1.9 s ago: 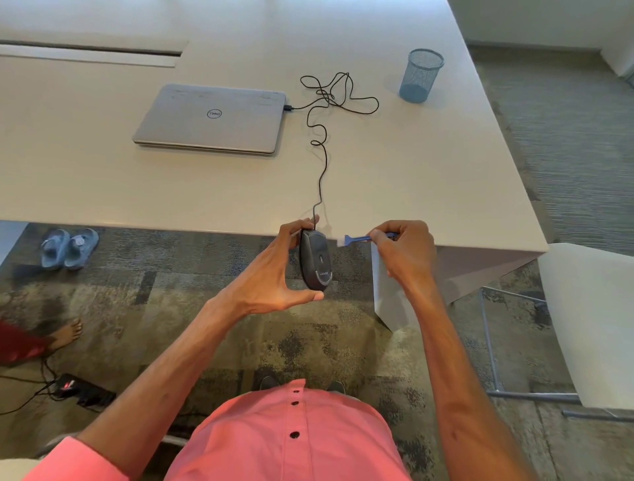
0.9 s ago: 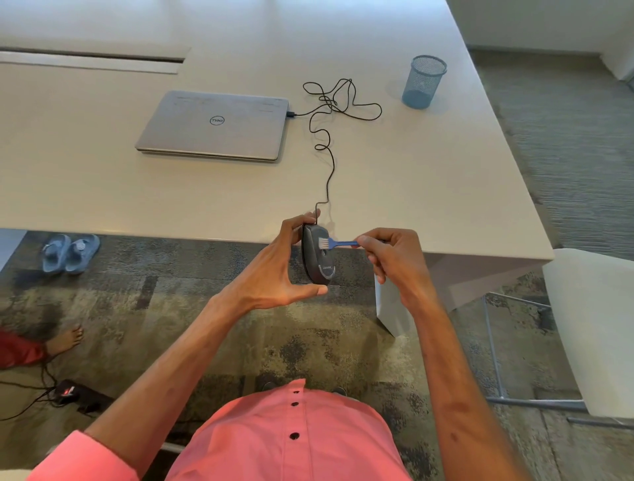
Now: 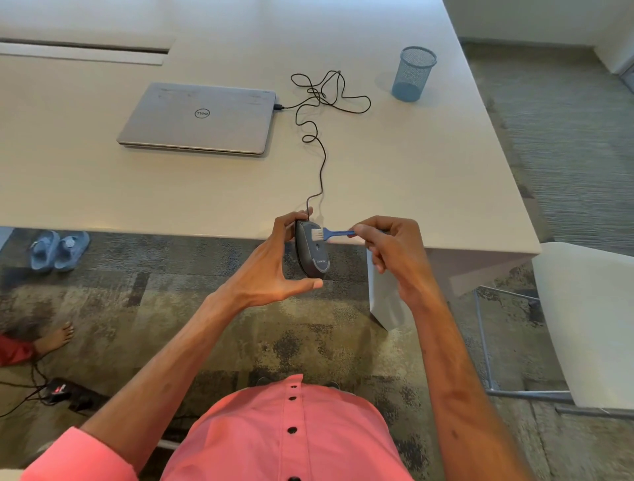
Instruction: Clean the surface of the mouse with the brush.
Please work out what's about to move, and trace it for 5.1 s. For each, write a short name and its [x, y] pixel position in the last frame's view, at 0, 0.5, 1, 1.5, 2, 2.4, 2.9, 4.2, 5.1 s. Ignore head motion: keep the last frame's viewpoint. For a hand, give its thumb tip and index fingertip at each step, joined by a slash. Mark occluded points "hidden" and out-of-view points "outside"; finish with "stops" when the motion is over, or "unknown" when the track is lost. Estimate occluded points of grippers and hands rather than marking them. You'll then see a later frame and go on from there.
black wired mouse: [312, 249] [310, 249] [305, 246] [301, 239] [306, 232] [319, 231] [331, 227] [337, 210] [339, 202]
small blue brush: [341, 234] [353, 245] [355, 251] [349, 244] [347, 242] [343, 215] [365, 204] [360, 189] [379, 184]
left hand: [324, 283]/[306, 215] [324, 282]/[304, 216] [318, 277]/[296, 214] [313, 272]/[292, 209] [323, 263]/[300, 200] [336, 259]/[317, 184] [348, 260]/[329, 195] [352, 239]/[319, 176] [355, 235]/[334, 172]
right hand: [359, 228]/[352, 235] [368, 238]/[363, 247] [368, 242]/[364, 250] [363, 237]/[358, 246] [358, 231]/[351, 236] [357, 213]/[350, 213] [378, 204]/[371, 203] [374, 199]/[365, 207] [390, 184]/[388, 189]

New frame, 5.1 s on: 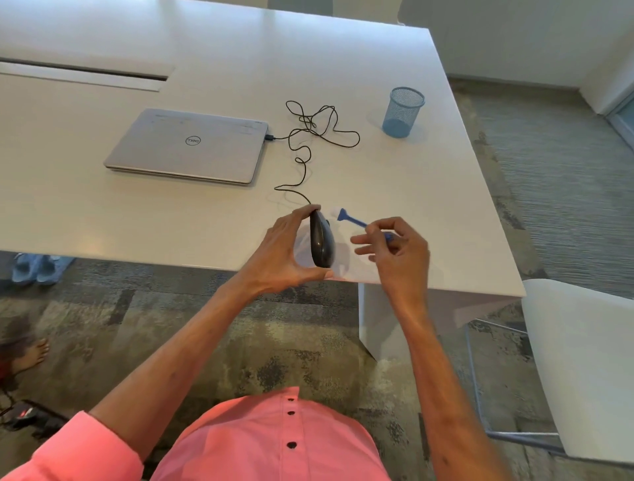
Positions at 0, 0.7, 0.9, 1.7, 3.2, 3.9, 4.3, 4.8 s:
black wired mouse: [321, 239] [301, 247] [303, 259] [303, 262] [295, 241] [302, 249] stops
small blue brush: [361, 224] [343, 230] [329, 241] [322, 254] [304, 263] [322, 247] [317, 233] [318, 236]
left hand: [335, 274]/[317, 208] [310, 285]/[300, 209] [311, 298]/[303, 220] [312, 300]/[300, 222] [310, 278]/[288, 206] [307, 288]/[299, 213] [305, 289]/[299, 214] [309, 292]/[296, 215]
right hand: [371, 224]/[370, 229] [357, 228]/[352, 227] [340, 237]/[335, 238] [332, 249]/[326, 253] [316, 260]/[308, 260] [339, 237]/[331, 240] [332, 231]/[324, 230] [326, 229]/[321, 234]

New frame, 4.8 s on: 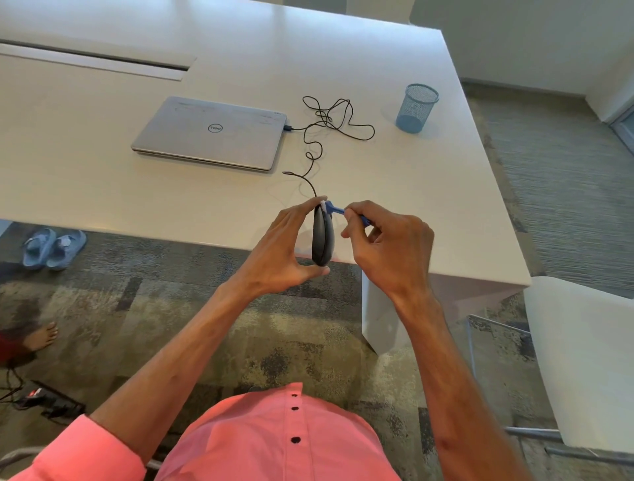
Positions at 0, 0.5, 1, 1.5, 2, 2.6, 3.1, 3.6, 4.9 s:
small blue brush: [344, 213] [347, 235] [346, 243] [353, 214] [337, 240] [339, 230] [342, 245] [365, 237] [341, 240]
left hand: [328, 271]/[319, 198] [327, 272]/[316, 195] [334, 274]/[323, 199] [337, 270]/[326, 194] [343, 261]/[322, 192] [340, 261]/[321, 190] [338, 261]/[314, 187] [334, 260]/[308, 200] [327, 270]/[312, 201]
right hand: [352, 207]/[346, 212] [357, 222]/[352, 232] [357, 236]/[356, 250] [364, 212]/[358, 213] [351, 251]/[346, 250] [355, 247]/[348, 240] [359, 236]/[351, 245] [379, 231]/[374, 241] [356, 231]/[347, 240]

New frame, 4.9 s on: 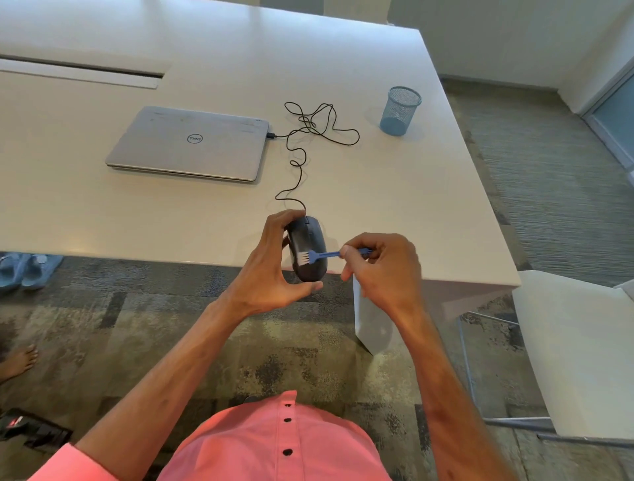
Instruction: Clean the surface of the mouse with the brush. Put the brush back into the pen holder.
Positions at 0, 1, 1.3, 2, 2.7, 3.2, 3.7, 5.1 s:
black wired mouse: [307, 248] [302, 243] [304, 248] [307, 240] [334, 202] [331, 179] [327, 172] [328, 179]
small blue brush: [332, 255] [312, 244] [326, 214] [334, 269] [379, 179] [361, 157] [353, 150] [395, 114]
left hand: [319, 285]/[301, 215] [317, 276]/[290, 191] [317, 284]/[291, 202] [323, 275]/[291, 197] [351, 232]/[320, 164] [341, 204]/[326, 151] [336, 191]/[322, 145] [364, 116]/[357, 95]
right hand: [347, 245]/[338, 255] [323, 242]/[321, 254] [342, 213]/[335, 213] [345, 259]/[338, 268] [388, 191]/[373, 198] [371, 167]/[355, 171] [362, 161]/[349, 165] [393, 113]/[393, 117]

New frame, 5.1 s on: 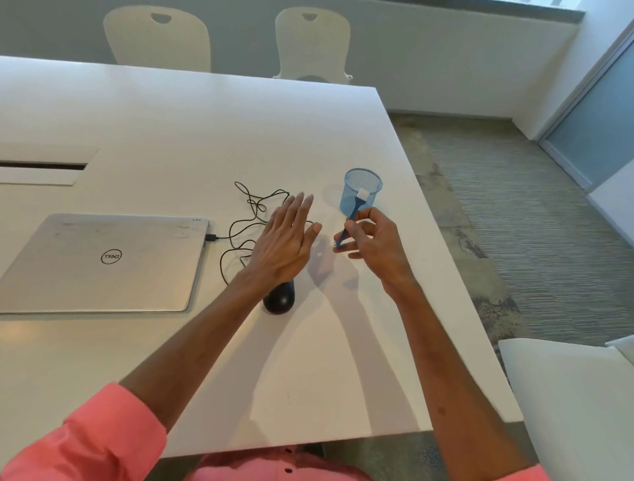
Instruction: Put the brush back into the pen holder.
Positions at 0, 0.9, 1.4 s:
small blue brush: [351, 218] [363, 179] [363, 182]
left hand: [315, 221]/[307, 193] [369, 201]/[340, 170] [366, 196]/[343, 171]
right hand: [348, 219]/[350, 220] [362, 179]/[365, 182] [361, 190]/[362, 188]

